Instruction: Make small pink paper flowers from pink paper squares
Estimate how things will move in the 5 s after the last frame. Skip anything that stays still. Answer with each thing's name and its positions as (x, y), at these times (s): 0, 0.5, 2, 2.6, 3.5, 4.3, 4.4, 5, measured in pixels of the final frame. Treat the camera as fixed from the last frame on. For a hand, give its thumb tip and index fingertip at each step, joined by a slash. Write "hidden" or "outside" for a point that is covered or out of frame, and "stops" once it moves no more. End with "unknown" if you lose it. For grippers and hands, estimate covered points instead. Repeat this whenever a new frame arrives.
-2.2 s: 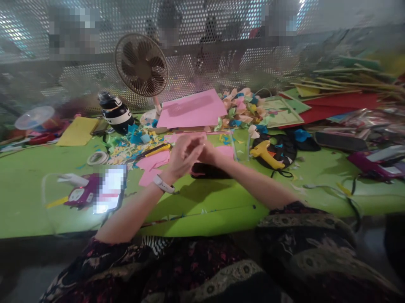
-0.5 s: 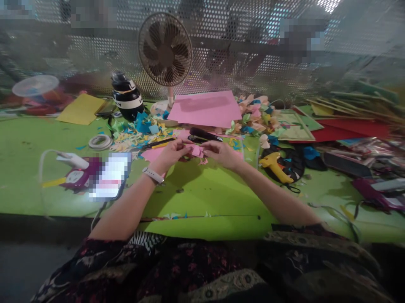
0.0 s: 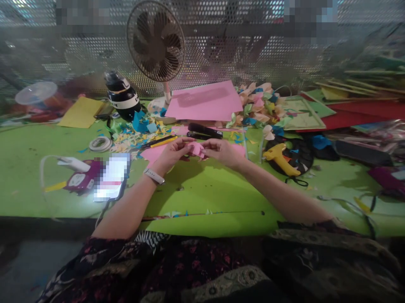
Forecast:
left hand: (194, 146)/(194, 141) (194, 146)/(194, 141) (203, 162)/(201, 145) (202, 153)/(197, 144) (193, 155)/(202, 141) (196, 155)/(202, 141) (198, 156)/(202, 140) (197, 152)/(197, 148)
right hand: (199, 152)/(197, 150) (199, 151)/(198, 150) (202, 156)/(198, 152) (199, 149)/(202, 149) (203, 149)/(204, 150) (203, 152)/(200, 138) (204, 151)/(197, 143) (202, 148)/(199, 147)

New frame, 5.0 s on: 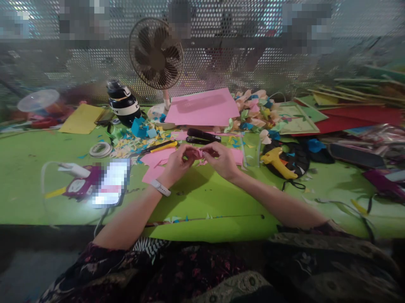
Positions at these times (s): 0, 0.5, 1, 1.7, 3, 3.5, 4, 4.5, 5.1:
left hand: (197, 157)/(196, 152) (197, 154)/(192, 150) (195, 151)/(188, 144) (196, 151)/(190, 146) (190, 146)/(191, 143) (196, 156)/(196, 147) (192, 149)/(193, 146) (192, 149)/(194, 146) (195, 155)/(198, 151)
right hand: (201, 153)/(198, 152) (201, 152)/(201, 151) (203, 152)/(198, 150) (199, 156)/(191, 150) (202, 150)/(205, 149) (200, 154)/(202, 152) (209, 142)/(207, 142) (207, 146)/(207, 145) (203, 154)/(197, 150)

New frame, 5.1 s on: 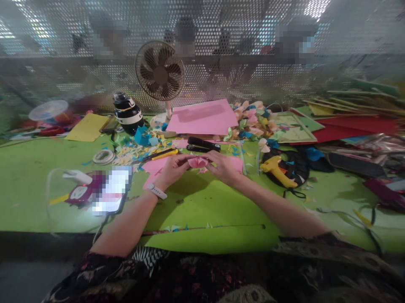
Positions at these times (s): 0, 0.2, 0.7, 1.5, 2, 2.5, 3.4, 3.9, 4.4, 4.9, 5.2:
left hand: (195, 162)/(198, 159) (192, 163)/(196, 159) (190, 164)/(197, 161) (190, 164)/(197, 161) (194, 165)/(196, 165) (194, 165)/(195, 166) (193, 171)/(197, 157) (205, 186)/(214, 154) (199, 168)/(197, 150) (198, 165)/(195, 156) (198, 162)/(196, 154)
right hand: (203, 162)/(197, 158) (204, 162)/(198, 161) (203, 162)/(198, 162) (204, 164)/(199, 162) (203, 165)/(197, 163) (200, 165)/(194, 165) (199, 172)/(188, 162) (187, 189)/(192, 150) (196, 163)/(195, 153) (201, 162)/(197, 160) (203, 161)/(198, 154)

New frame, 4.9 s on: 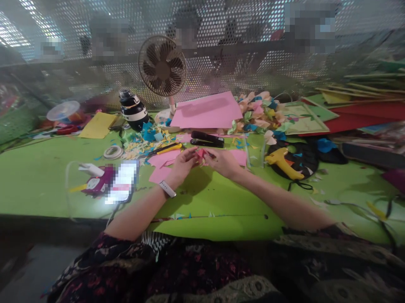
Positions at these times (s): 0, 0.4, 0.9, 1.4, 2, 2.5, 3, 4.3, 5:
pink paper square: (159, 174) (159, 174) (159, 174) (159, 174) (159, 174) (159, 174) (159, 174) (158, 180) (189, 156)
left hand: (201, 157)/(198, 149) (201, 155)/(199, 147) (200, 154)/(197, 150) (203, 154)/(199, 158) (196, 153)/(194, 154) (185, 149)/(186, 148) (162, 150)/(158, 153) (168, 143)/(164, 148) (191, 146)/(187, 152)
right hand: (204, 156)/(201, 154) (207, 154)/(201, 147) (206, 155)/(202, 150) (205, 152)/(205, 149) (208, 153)/(204, 150) (212, 157)/(209, 159) (210, 154)/(208, 151) (172, 173)/(166, 175) (199, 148)/(198, 153)

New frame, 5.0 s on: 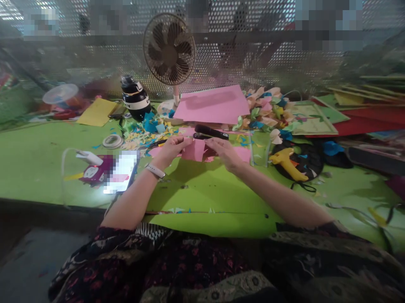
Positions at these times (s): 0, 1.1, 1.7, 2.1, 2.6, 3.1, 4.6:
pink paper square: (193, 150) (175, 127) (176, 129) (177, 131) (177, 131) (178, 131) (186, 134)
black-handled scissors: (191, 149) (191, 149) (194, 155) (194, 161) (205, 166) (212, 159) (212, 158)
left hand: (194, 140)/(190, 146) (183, 130)/(181, 131) (186, 133)/(183, 133) (190, 137)/(185, 133) (190, 137)/(186, 133) (191, 136)/(187, 134) (200, 138)/(196, 138)
right hand: (203, 143)/(201, 148) (203, 151)/(201, 151) (195, 159)/(202, 159) (199, 168)/(206, 166) (215, 173)/(219, 171) (218, 169)/(220, 167) (204, 162)/(214, 160)

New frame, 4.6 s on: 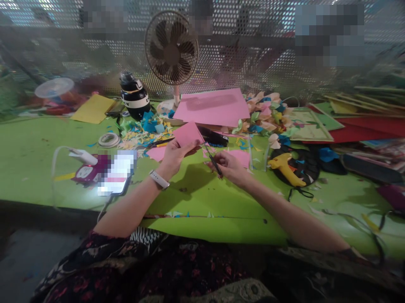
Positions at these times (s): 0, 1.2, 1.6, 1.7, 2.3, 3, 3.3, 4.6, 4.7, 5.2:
pink paper square: (189, 136) (189, 136) (188, 137) (189, 137) (191, 137) (192, 139) (194, 140) (180, 132) (181, 134) (188, 138)
black-handled scissors: (213, 161) (213, 161) (212, 160) (212, 159) (213, 159) (213, 157) (213, 156) (214, 163) (218, 153) (218, 154)
left hand: (201, 141)/(196, 140) (202, 142)/(197, 141) (201, 142)/(196, 140) (201, 142)/(196, 140) (202, 144)/(198, 142) (203, 145)/(200, 141) (204, 147)/(201, 144) (190, 136)/(185, 136) (190, 138)/(186, 134) (195, 145)/(193, 142)
right hand: (204, 165)/(214, 163) (204, 165)/(215, 163) (204, 165)/(215, 164) (204, 165)/(216, 164) (205, 165)/(216, 164) (205, 165)/(217, 163) (206, 164)/(218, 163) (208, 167)/(218, 166) (213, 161)/(221, 161) (213, 161)/(222, 160)

